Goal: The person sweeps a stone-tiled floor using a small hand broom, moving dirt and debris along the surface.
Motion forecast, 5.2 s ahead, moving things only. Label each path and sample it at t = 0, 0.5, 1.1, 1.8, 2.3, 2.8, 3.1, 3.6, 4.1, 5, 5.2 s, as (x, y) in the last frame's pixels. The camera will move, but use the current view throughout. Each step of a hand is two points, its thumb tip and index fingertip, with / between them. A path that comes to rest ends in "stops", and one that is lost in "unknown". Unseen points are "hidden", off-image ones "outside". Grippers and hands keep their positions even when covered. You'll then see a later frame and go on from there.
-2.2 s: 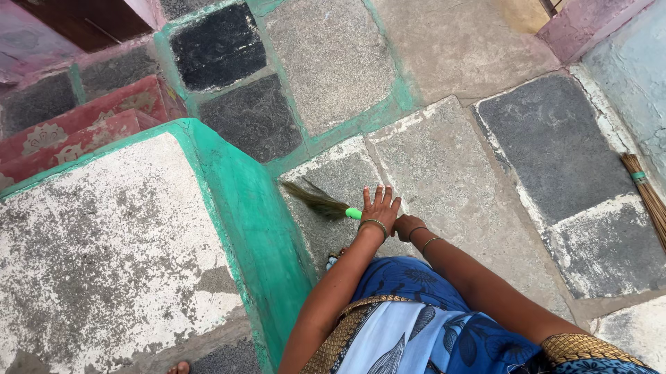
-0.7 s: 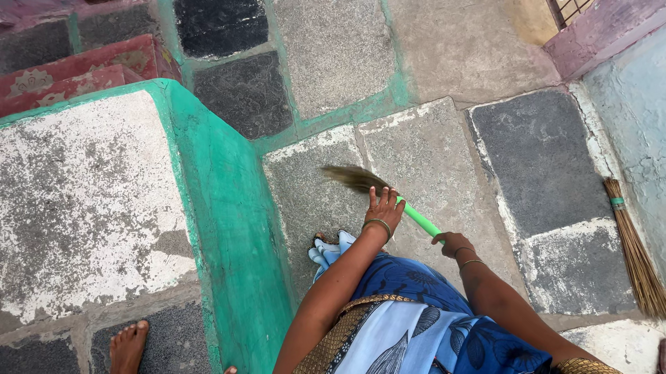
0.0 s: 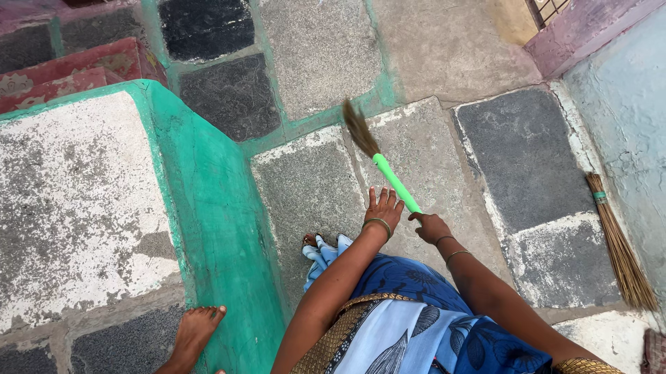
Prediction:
grass hand broom with green handle: (382, 164) (375, 198) (402, 174) (398, 224) (392, 184) (345, 217) (414, 204) (370, 168) (346, 207) (334, 166) (313, 190)
left hand: (392, 214)/(400, 198) (389, 219)/(398, 202) (361, 233)/(373, 216) (354, 258)/(368, 226) (362, 241)/(373, 224) (353, 242)/(367, 220) (350, 240)/(364, 218) (357, 232)/(369, 216) (361, 223)/(371, 204) (346, 216)/(355, 198) (336, 219)/(343, 200)
right hand: (415, 231)/(410, 216) (430, 245)/(414, 239) (403, 241)/(401, 229) (421, 281)/(412, 268) (400, 256)/(397, 243) (398, 263)/(384, 259) (409, 251)/(415, 239) (386, 233)/(391, 223) (401, 238)/(384, 236) (373, 214)/(359, 208) (358, 223)/(347, 219)

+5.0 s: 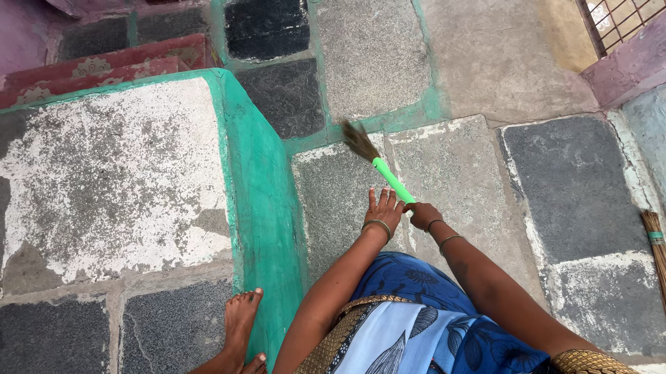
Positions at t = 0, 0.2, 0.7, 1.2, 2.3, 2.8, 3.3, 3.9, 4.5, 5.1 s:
grass hand broom with green handle: (381, 166) (357, 188) (451, 192) (364, 194) (412, 219) (403, 266) (473, 261) (367, 293) (492, 303) (377, 281)
left hand: (390, 215)/(401, 199) (380, 217)/(389, 199) (358, 227)/(370, 214) (364, 236)/(377, 222) (397, 282)/(412, 264) (404, 293)/(418, 273) (395, 301)/(413, 283) (396, 318)/(411, 295) (385, 355)/(410, 310) (383, 325)/(399, 304)
right hand: (416, 218)/(402, 211) (399, 226)/(387, 221) (413, 221)/(422, 213) (384, 252)/(382, 240) (425, 291)/(424, 278) (449, 325)/(432, 313) (445, 311)/(447, 299) (430, 344)/(413, 337) (456, 348)/(459, 338) (422, 344)/(407, 332)

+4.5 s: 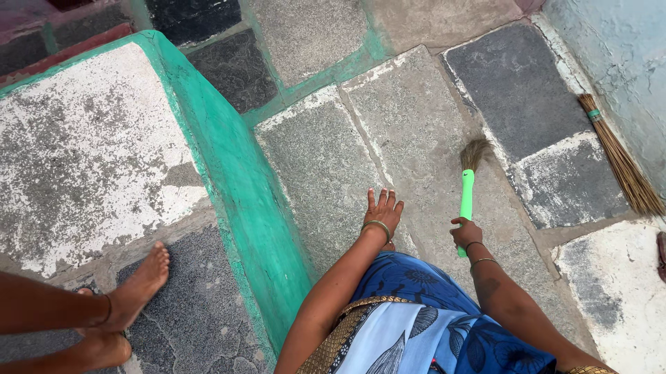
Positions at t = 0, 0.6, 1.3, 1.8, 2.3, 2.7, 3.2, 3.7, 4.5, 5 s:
grass hand broom with green handle: (468, 180) (364, 196) (411, 168) (339, 228) (438, 178) (387, 142) (345, 189) (438, 136) (339, 167) (423, 155)
left hand: (387, 248)/(398, 203) (379, 225)/(388, 203) (371, 249)/(380, 211) (370, 247)/(375, 213) (364, 220)/(370, 198) (367, 206)/(372, 187) (374, 195)/(374, 177) (371, 200)/(375, 185) (343, 186)/(358, 171) (335, 175)/(350, 161)
right hand: (448, 229)/(449, 221) (418, 236)/(403, 232) (408, 234)/(410, 221) (408, 249)/(392, 250) (428, 224)/(427, 214) (409, 201)/(405, 188) (418, 201)/(404, 204) (424, 171)/(425, 163) (380, 209)/(368, 204) (385, 183)/(392, 177)

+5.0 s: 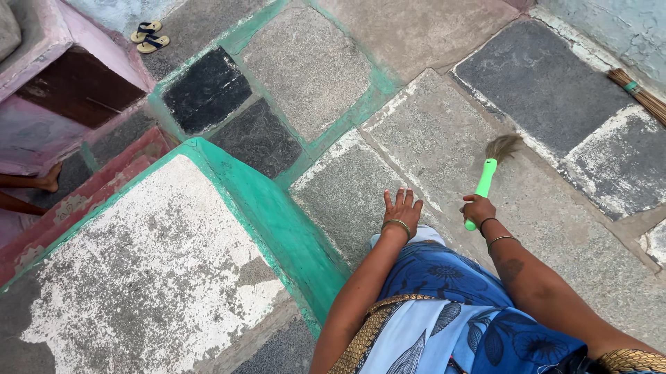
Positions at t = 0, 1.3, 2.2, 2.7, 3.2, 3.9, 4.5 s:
grass hand broom with green handle: (489, 169) (478, 104) (440, 158) (435, 153) (402, 192) (364, 147) (328, 179)
left hand: (411, 217)/(420, 199) (413, 145)/(422, 132) (387, 164)/(402, 154) (375, 200)/(392, 180) (372, 208)/(386, 196) (363, 198)/(363, 195) (342, 209)/(337, 209)
right hand: (458, 209)/(462, 200) (454, 141)/(455, 135) (428, 193)/(431, 185) (400, 199)/(407, 192) (391, 226)/(396, 219) (358, 196)/(374, 185) (367, 191)/(374, 186)

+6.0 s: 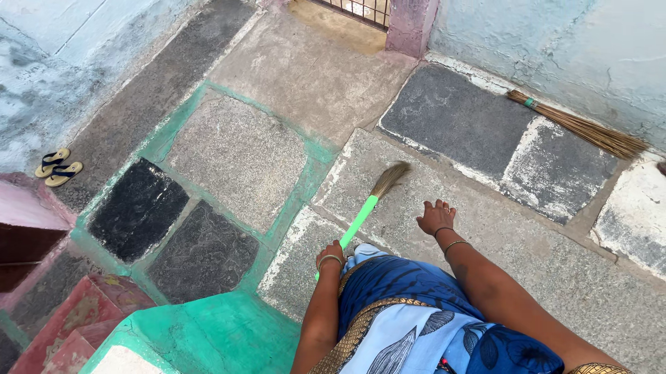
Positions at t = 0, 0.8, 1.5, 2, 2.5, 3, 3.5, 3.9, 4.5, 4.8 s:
grass hand broom with green handle: (370, 203) (316, 194) (296, 138) (354, 148) (331, 102) (396, 114) (370, 54) (413, 93) (387, 44) (371, 60)
left hand: (339, 255)/(335, 246) (300, 233)/(298, 231) (273, 182)/(270, 178) (304, 169)/(305, 165) (295, 140)/(294, 137) (342, 125)/(342, 122) (340, 90)/(332, 86) (371, 97)/(370, 92) (345, 61)/(341, 58) (335, 58)/(334, 58)
right hand: (416, 219)/(425, 201) (414, 212)/(424, 208) (400, 171)/(410, 163) (398, 161)/(410, 156) (406, 164)/(417, 161) (419, 125)/(428, 123) (444, 127)/(453, 125) (456, 132)/(468, 132) (437, 128)/(449, 131) (416, 131)/(426, 135)

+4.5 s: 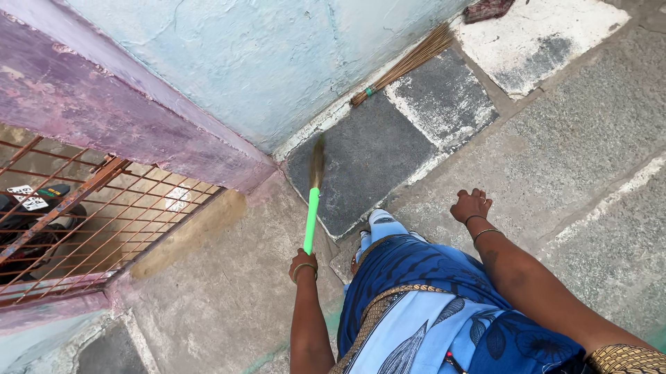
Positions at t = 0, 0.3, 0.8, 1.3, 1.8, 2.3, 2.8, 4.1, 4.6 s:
grass hand broom with green handle: (314, 195) (322, 219) (371, 197) (281, 195) (363, 169) (307, 123) (379, 85) (418, 37) (392, 68)
left hand: (314, 252)/(303, 252) (303, 261)/(298, 258) (320, 247)/(314, 235) (267, 241)/(261, 239) (312, 207)/(306, 200) (283, 160)/(278, 159) (330, 114)/(324, 110) (395, 74)/(393, 80) (384, 71)/(386, 66)
right hand: (454, 207)/(458, 193) (445, 228)/(448, 216) (411, 228)/(413, 215) (416, 234)/(423, 223) (406, 197)/(410, 188) (413, 168)/(418, 163) (419, 159)/(425, 156) (384, 53)/(377, 69) (394, 105)/(386, 100)

